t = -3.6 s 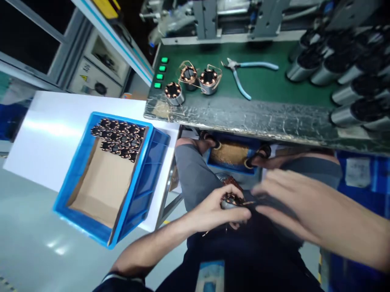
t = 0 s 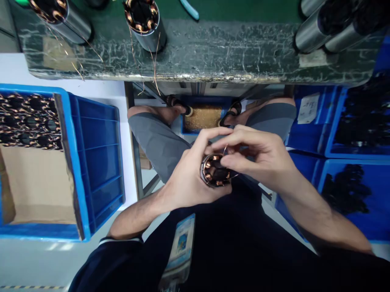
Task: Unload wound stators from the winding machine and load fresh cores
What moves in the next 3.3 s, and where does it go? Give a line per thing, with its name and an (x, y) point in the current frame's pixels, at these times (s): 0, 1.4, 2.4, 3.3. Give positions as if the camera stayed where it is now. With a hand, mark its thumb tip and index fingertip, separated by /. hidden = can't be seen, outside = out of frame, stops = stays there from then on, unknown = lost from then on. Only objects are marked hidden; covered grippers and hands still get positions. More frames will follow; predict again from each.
copper-wound stator: (216, 170) hidden (232, 181) (208, 173)
right hand: (223, 157)/(219, 151) (244, 200)/(257, 209) (258, 203)/(249, 192) (248, 176)/(253, 178)

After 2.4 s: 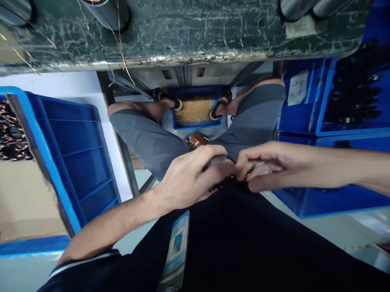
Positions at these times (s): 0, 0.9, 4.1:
copper-wound stator: (219, 172) (202, 167) (48, 10)
left hand: (223, 178)/(229, 165) (215, 179)/(207, 161) (140, 165)/(160, 146)
right hand: (249, 192)/(240, 180) (238, 165)/(244, 166) unknown

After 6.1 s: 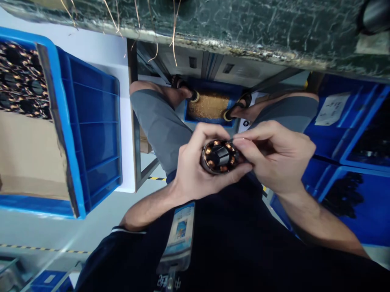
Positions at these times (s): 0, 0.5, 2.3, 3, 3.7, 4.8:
copper-wound stator: (219, 157) (218, 173) (231, 160) (244, 181) (218, 169) (216, 153)
left hand: (252, 175)/(230, 138) (246, 179)/(237, 162) (239, 176)/(255, 173) (246, 177)/(257, 171) (223, 159)/(225, 162) (243, 167)/(234, 131)
right hand: (234, 144)/(235, 146) (260, 170)/(257, 167) (267, 192)/(259, 187) (266, 198)/(273, 193) unknown

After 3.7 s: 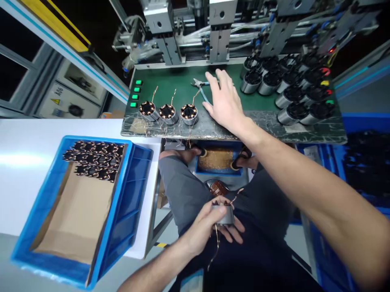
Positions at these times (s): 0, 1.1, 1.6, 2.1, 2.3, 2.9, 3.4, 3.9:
copper-wound stator: (223, 213) (216, 198) (209, 193) (219, 189) (223, 190) (223, 202) (228, 202) (235, 200)
blue-handled wire cutters: (203, 88) (248, 205) (237, 195) (231, 185) (232, 175) (253, 211) (257, 208) (258, 199)
left hand: (223, 203)/(229, 208) (239, 209)/(223, 183) (225, 193)/(211, 179) (234, 198)/(222, 176) (233, 211)/(217, 175) (239, 222)/(233, 206) (245, 219)/(236, 204) (248, 215)/(242, 203)
right hand: (202, 106)/(206, 80) (250, 219)/(233, 190) (233, 202)/(223, 185) (223, 181)/(220, 189) (231, 197)/(227, 186) (259, 216)/(236, 196) (265, 212)/(241, 193) (263, 205)/(243, 188)

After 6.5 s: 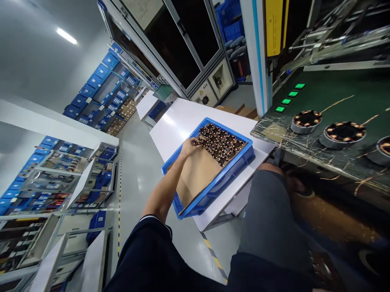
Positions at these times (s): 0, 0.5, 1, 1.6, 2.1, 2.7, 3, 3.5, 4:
copper-wound stator: (306, 122) (306, 122) (302, 135) outside (376, 259) outside outside outside outside
left hand: (204, 145)/(200, 142) (281, 136)/(271, 110) (336, 145)/(321, 123) outside outside outside unknown

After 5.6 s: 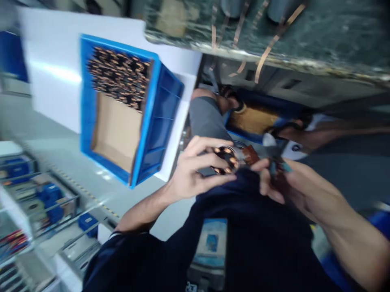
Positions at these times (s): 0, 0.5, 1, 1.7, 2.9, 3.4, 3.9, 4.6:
copper-wound stator: (234, 7) (234, 7) (234, 7) (251, 122) (270, 181) (287, 184) (274, 183) (284, 169)
copper-wound stator: (224, 160) (94, 110) (90, 105) (65, 62) hidden hidden hidden hidden
blue-handled wire cutters: (274, 157) (270, 161) (266, 163) (299, 177) (298, 148) (373, 200) (335, 222) (340, 194)
left hand: (230, 178)/(220, 168) (101, 108)/(97, 108) (118, 73)/(59, 31) (297, 131)/(291, 72) (296, 204)/(321, 172) (327, 242)/(329, 211) (316, 230)/(310, 199) (327, 206)/(301, 166)

